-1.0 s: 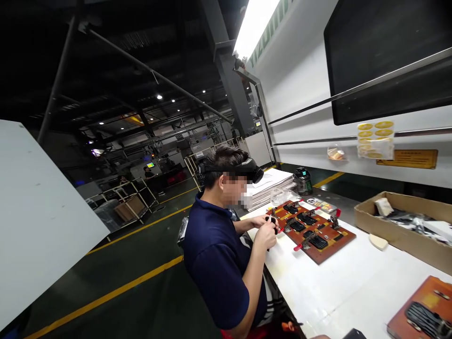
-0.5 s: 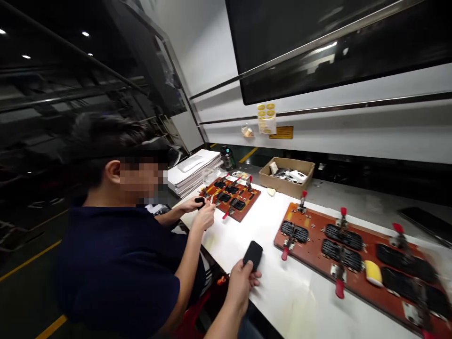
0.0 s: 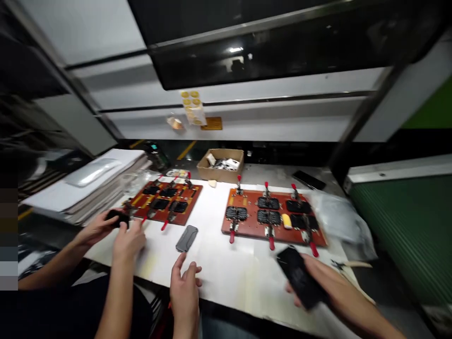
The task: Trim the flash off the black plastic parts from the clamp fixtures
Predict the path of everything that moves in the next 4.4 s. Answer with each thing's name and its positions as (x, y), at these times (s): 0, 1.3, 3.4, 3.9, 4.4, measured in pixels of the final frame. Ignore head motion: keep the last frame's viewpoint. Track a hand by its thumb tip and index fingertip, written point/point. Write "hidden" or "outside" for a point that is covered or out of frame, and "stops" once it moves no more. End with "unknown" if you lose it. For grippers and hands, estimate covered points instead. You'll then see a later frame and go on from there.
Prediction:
black plastic cover part: hidden (231, 196) (240, 199) stops
left hand: (195, 256)/(192, 251) (226, 191)/(225, 192) unknown

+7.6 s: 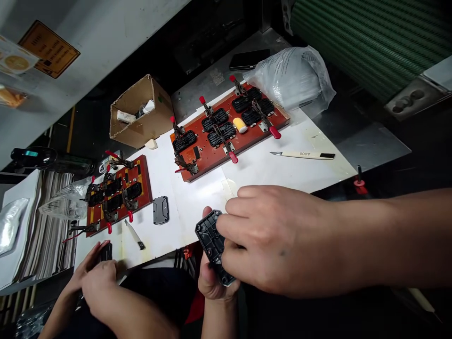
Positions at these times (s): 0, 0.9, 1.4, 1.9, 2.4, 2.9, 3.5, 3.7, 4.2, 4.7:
black plastic cover part: (215, 247) (213, 219) outside (164, 179) (262, 217) (261, 220) (263, 220) (265, 223) (273, 228) (275, 229)
cream-handled craft knife: (304, 154) (290, 163) (300, 168) (315, 174) (290, 215) (279, 229) (281, 229) (281, 224) (291, 207) (294, 201)
left hand: (109, 266)/(92, 227) (221, 224)/(190, 198) outside unknown
right hand: (222, 274)/(249, 260) (295, 162)/(287, 160) unknown

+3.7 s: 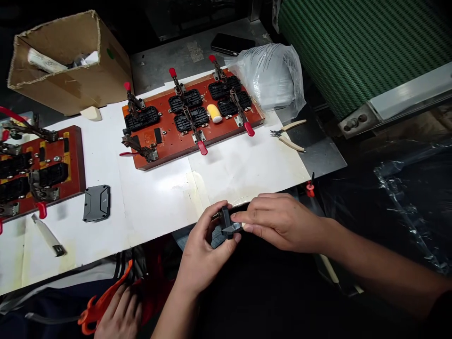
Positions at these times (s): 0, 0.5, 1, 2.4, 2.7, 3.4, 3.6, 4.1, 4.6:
black plastic cover part: (226, 223) (235, 228) (237, 229) (234, 226) (236, 224) (226, 213) (218, 216) (220, 217) (224, 222)
cream-handled craft knife: (242, 226) (255, 208) (258, 202) (254, 208) (262, 195) (251, 211) (241, 211) (240, 223) (243, 212)
left hand: (239, 233)/(227, 204) (247, 240)/(238, 208) (251, 241)/(242, 209) (244, 232)/(234, 206) (245, 233)/(236, 206) (231, 225)/(225, 197) (226, 226)/(221, 198) (226, 229)/(223, 200) (230, 233)/(229, 203)
right hand: (249, 229)/(231, 220) (239, 224)/(250, 218) (237, 222)/(242, 208) (236, 213)/(243, 216) (244, 201)/(244, 201) (233, 221)/(237, 216) (247, 220)/(229, 204) (247, 228)/(228, 219) (248, 214)/(231, 205)

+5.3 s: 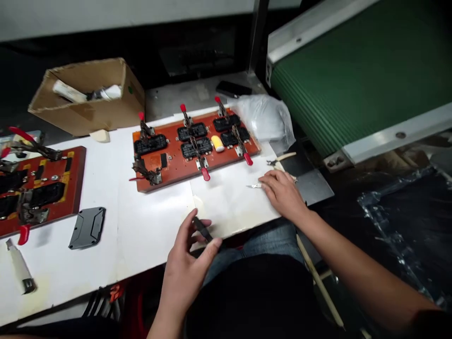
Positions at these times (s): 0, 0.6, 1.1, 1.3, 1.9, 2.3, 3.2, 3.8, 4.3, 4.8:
black plastic cover part: (202, 229) (202, 219) (215, 211) (214, 210) (215, 210) (214, 209) (217, 209) (217, 208) (216, 209) (220, 209)
yellow and white small bottle: (218, 143) (215, 145) (223, 203) (217, 200) (214, 201) (216, 190) (221, 211) (225, 211) (221, 210) (235, 214)
left hand: (217, 235)/(199, 211) (210, 232)/(201, 203) (226, 223)/(210, 196) (225, 221)/(209, 195) (226, 221)/(209, 195) (226, 220)/(209, 195) (228, 220)/(211, 196) (227, 218)/(214, 197) stops
right hand: (263, 184)/(259, 180) (215, 150)/(216, 142) (226, 208)/(221, 197) (223, 205)/(215, 195) (215, 203)/(215, 196) (218, 196)/(220, 192) (220, 208)/(217, 205) (227, 209)/(219, 207) (232, 215)/(224, 214) (231, 212)/(228, 206)

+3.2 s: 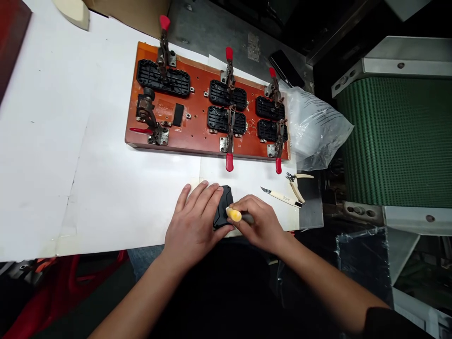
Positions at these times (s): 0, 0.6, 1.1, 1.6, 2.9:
yellow and white small bottle: (234, 215) (238, 216) (232, 213) (245, 222) (247, 171)
right hand: (229, 209)/(229, 205) (236, 213)/(232, 209) (239, 221)/(236, 220) (239, 216)/(239, 210) (249, 175)/(247, 168)

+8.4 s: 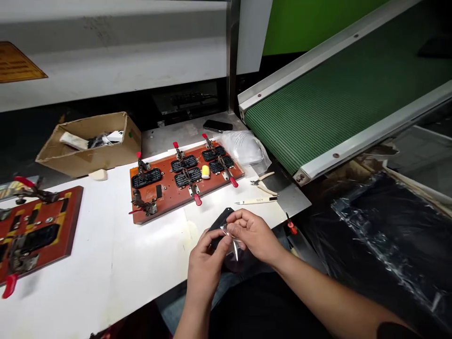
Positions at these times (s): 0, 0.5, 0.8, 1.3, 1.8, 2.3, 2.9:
black plastic cover part: (220, 229) (220, 227) (205, 229) (212, 242) (191, 250) (196, 262) (218, 242)
small clear plastic bag: (233, 245) (233, 242) (230, 240) (224, 246) (225, 225) (204, 238) (221, 233)
left hand: (230, 236)/(227, 232) (228, 237)/(226, 235) (218, 238)/(211, 234) (218, 246)/(215, 250) (190, 254)/(169, 242) (197, 261)/(188, 256) (214, 270)/(208, 251)
right hand: (227, 225)/(228, 223) (237, 234)/(235, 241) (234, 236)/(241, 238) (230, 241)/(230, 243) (238, 223)/(241, 224) (223, 257)/(213, 254) (223, 268)/(209, 265)

